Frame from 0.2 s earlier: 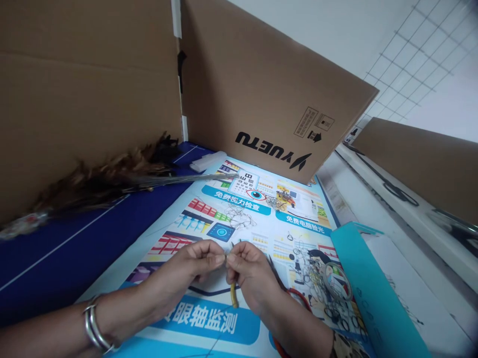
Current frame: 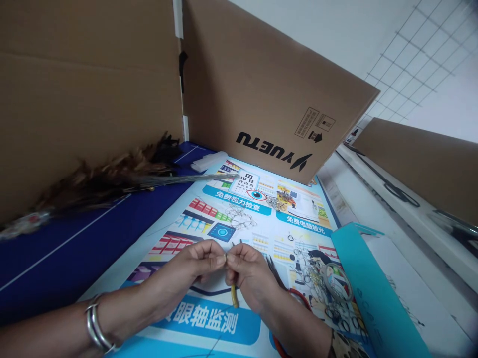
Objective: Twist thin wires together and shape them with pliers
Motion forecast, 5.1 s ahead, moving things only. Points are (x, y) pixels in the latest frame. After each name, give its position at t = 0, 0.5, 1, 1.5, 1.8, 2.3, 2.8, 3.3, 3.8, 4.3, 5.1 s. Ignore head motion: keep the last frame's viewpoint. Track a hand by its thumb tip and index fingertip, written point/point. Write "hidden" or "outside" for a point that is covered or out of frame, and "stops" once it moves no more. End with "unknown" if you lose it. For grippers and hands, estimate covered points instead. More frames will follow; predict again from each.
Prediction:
thin twisted wires: (226, 258) (227, 257) (227, 257) (198, 264) (199, 264) (195, 263) hidden hidden hidden hidden hidden
left hand: (230, 256)/(219, 265) (232, 255)/(219, 265) (233, 252)/(221, 264) (195, 260)/(199, 264) (203, 261)/(207, 269) (217, 310)/(226, 311) (206, 288)/(218, 293) (203, 273)/(211, 283) (206, 269)/(208, 281) (202, 267)/(211, 277) (223, 255)/(216, 264)
right hand: (228, 256)/(231, 258) (229, 256)/(233, 260) (229, 255)/(233, 262) (239, 244)/(237, 255) (238, 245)/(238, 254) (235, 247)/(235, 254) (227, 260)/(227, 264) (228, 279)/(228, 289) (232, 274)/(230, 282) (232, 273)/(229, 280) (224, 262)/(226, 263)

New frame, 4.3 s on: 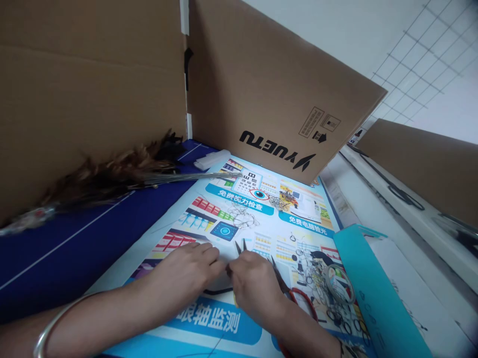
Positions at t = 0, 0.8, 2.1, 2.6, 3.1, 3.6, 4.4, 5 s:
thin twisted wires: (227, 265) (226, 259) (226, 258) (226, 260) (226, 260) (226, 250) (223, 268) (222, 268)
left hand: (205, 266)/(214, 276) (226, 254)/(219, 264) (232, 254)/(222, 261) (230, 257)/(221, 262) (228, 258)/(220, 264) (222, 251)/(215, 253) (217, 270)/(217, 280) (217, 268)/(212, 282)
right hand: (235, 272)/(231, 279) (228, 261)/(229, 263) (227, 260)/(230, 263) (227, 262)/(231, 265) (227, 262)/(231, 266) (231, 252)/(231, 259) (234, 253)/(232, 254) (229, 257)/(226, 258)

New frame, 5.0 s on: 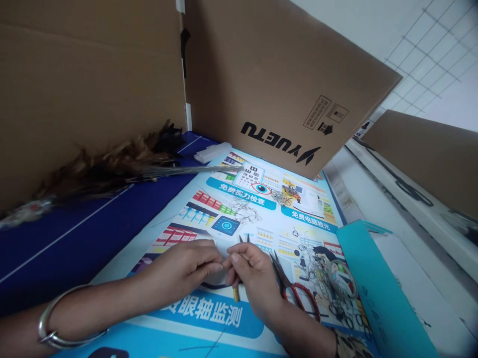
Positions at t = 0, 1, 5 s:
thin twisted wires: (224, 265) (201, 256) hidden
left hand: (218, 264)/(214, 277) (194, 342)/(202, 346) unknown
right hand: (231, 253)/(228, 254) (230, 256)/(225, 255) (209, 281)/(208, 252)

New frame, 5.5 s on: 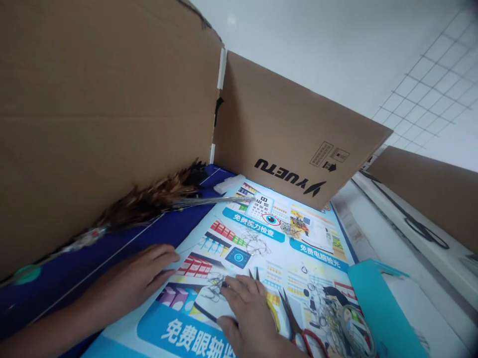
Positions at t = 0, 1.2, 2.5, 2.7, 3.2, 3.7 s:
right hand: (218, 321)/(219, 291) (219, 323)/(219, 293) (218, 320)/(215, 297) (220, 316)/(216, 301) (220, 323)/(215, 306) (222, 318)/(219, 300)

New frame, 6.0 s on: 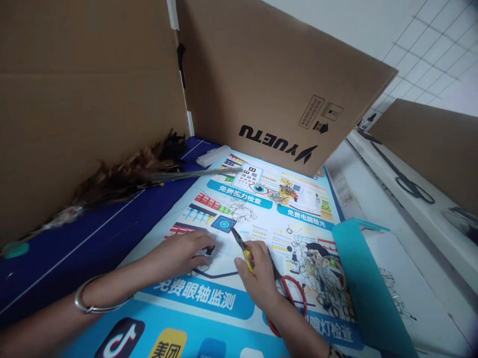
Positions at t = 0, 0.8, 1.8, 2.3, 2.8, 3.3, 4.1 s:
yellow-handled pliers: (246, 254) (242, 255) (239, 256) (238, 257) (258, 246) (261, 226) (257, 231)
thin twisted wires: hidden hidden hidden (212, 260) (233, 229) (237, 212) (237, 223)
left hand: (209, 254)/(216, 248) (205, 256)/(204, 260) (206, 263)/(205, 269) (212, 262)/(214, 267) (235, 228)/(229, 237) (238, 203)/(232, 211) (239, 214)/(235, 221)
right hand: (241, 258)/(243, 244) (236, 262)/(239, 246) (233, 264)/(236, 247) (231, 268)/(236, 248) (250, 255)/(253, 243) (259, 229)/(262, 220) (261, 233)/(259, 225)

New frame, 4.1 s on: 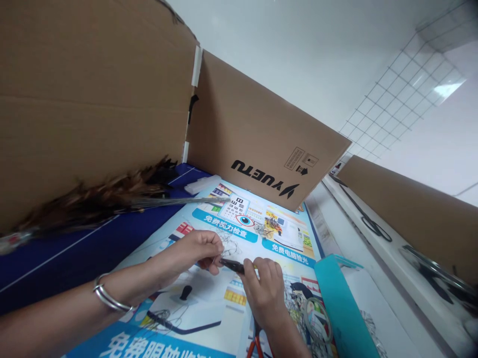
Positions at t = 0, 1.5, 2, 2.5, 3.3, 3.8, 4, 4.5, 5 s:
yellow-handled pliers: (240, 268) (240, 270) (240, 270) (240, 271) (241, 275) (241, 279) (241, 279) (240, 276) (237, 273)
left hand: (227, 248)/(221, 256) (228, 252)/(219, 261) (228, 252)/(220, 260) (229, 251)/(222, 258) (232, 249)/(221, 253) (226, 255)/(220, 260) (226, 256)/(219, 262) (224, 258)/(217, 263) (225, 247)/(220, 253)
right hand: (245, 271)/(244, 261) (250, 271)/(245, 264) (250, 272)/(245, 264) (247, 273)/(245, 264) (239, 279)/(240, 274) (237, 285)/(236, 282) (236, 287)/(236, 282) (236, 282)/(239, 274) (242, 276)/(243, 265)

